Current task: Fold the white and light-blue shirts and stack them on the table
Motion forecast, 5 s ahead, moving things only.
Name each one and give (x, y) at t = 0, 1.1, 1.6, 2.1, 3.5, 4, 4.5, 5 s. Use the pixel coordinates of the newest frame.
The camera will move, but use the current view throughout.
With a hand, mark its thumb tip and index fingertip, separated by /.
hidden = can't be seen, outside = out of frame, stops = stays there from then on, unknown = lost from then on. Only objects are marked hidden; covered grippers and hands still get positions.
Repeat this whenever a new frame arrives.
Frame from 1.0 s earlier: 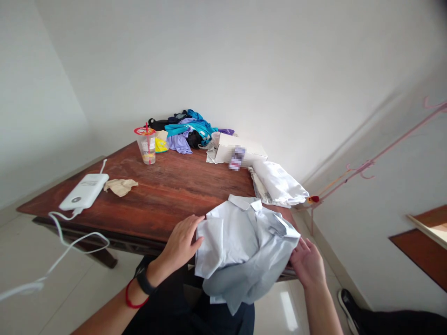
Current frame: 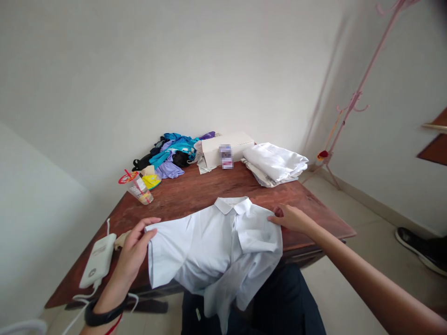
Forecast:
light-blue short-sleeved shirt: (220, 249) (227, 258) (225, 251) stops

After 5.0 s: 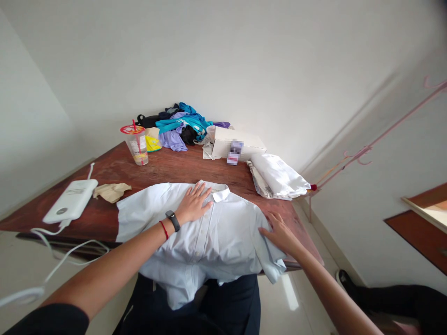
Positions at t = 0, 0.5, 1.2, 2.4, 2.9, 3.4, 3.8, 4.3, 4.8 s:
left hand: (211, 203)/(212, 189) (211, 203)/(212, 190) (212, 202)/(215, 190) (211, 203)/(213, 193) (212, 203)/(214, 192) (211, 203)/(211, 192) (210, 202)/(209, 193) (208, 198)/(206, 196) (207, 198)/(208, 188)
right hand: (262, 228)/(262, 212) (277, 233)/(273, 225) (241, 221)/(238, 207) (217, 209)/(222, 190) (218, 210)/(219, 193) (218, 210)/(220, 191) (218, 210)/(219, 193) (218, 210)/(222, 190) (218, 209)/(218, 193)

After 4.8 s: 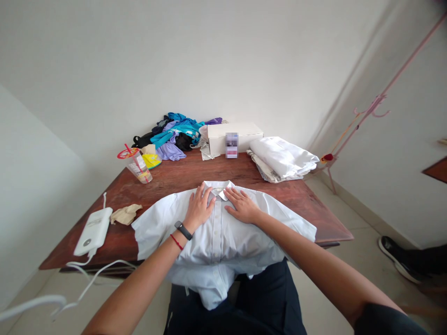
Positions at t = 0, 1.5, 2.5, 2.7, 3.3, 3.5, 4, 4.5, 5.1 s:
light-blue short-sleeved shirt: (217, 238) (218, 237) (214, 221) (212, 219) (212, 223) (211, 224) (210, 225) (209, 219) (210, 218)
left hand: (214, 199)/(212, 189) (203, 191)/(197, 185) (189, 167)/(187, 170) (190, 169)/(187, 168) (224, 198)/(221, 187) (223, 198)/(221, 186) (224, 197)/(221, 186) (260, 211)/(253, 195) (261, 213)/(252, 197)
right hand: (226, 207)/(224, 191) (238, 188)/(240, 185) (227, 165)/(230, 165) (231, 169)/(236, 168) (260, 180)/(253, 168) (263, 168)/(259, 161) (259, 164)/(259, 163) (235, 169)/(236, 168) (227, 175)/(229, 176)

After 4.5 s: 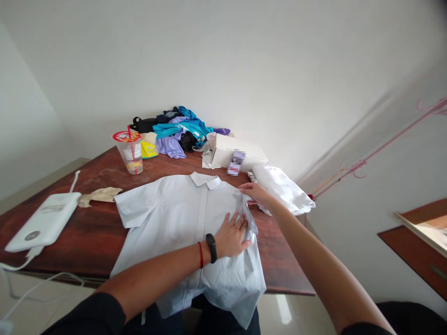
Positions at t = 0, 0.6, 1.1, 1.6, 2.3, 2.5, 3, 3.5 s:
left hand: (254, 243)/(248, 223) (255, 246)/(248, 225) (254, 243)/(247, 232) (256, 247)/(257, 251) (257, 252)/(257, 229) (256, 247)/(256, 229) (244, 233)/(253, 230) (240, 233)/(250, 228)
right hand: (239, 190)/(239, 189) (226, 192)/(227, 193) (228, 210)/(224, 200) (228, 208)/(225, 198) (242, 195)/(237, 198) (241, 197)/(237, 199) (238, 201)/(235, 199) (236, 204)/(233, 200)

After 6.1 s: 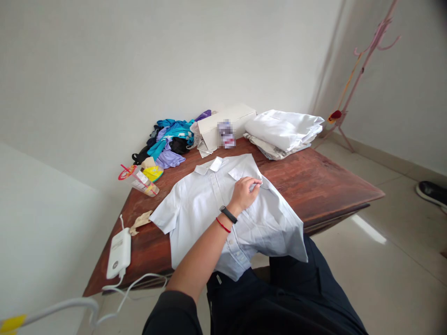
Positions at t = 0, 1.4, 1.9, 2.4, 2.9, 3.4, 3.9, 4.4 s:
left hand: (257, 185)/(262, 185) (257, 181)/(262, 185) (258, 183)/(261, 186) (256, 183)/(262, 185) (190, 214)/(186, 206) (168, 227)/(156, 224) (159, 212)/(158, 209) (187, 194)/(188, 187)

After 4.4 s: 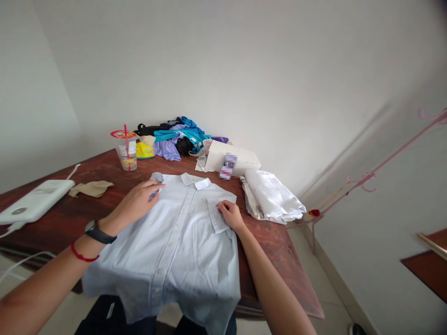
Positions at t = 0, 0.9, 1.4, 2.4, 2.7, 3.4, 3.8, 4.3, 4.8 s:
left hand: (160, 193)/(166, 187) (172, 214)/(174, 200) (171, 210)/(168, 196) (113, 239)/(119, 219) (102, 246)/(108, 229) (248, 322)/(261, 301) (248, 305)/(243, 295) (247, 292)/(240, 291) (241, 305)/(238, 299)
right hand: (219, 203)/(217, 208) (219, 205)/(216, 209) (217, 209)/(216, 205) (214, 212)/(216, 201) (214, 212)/(216, 201) (214, 212)/(216, 202) (230, 200)/(225, 197) (231, 203)/(234, 197) (233, 206)/(229, 201)

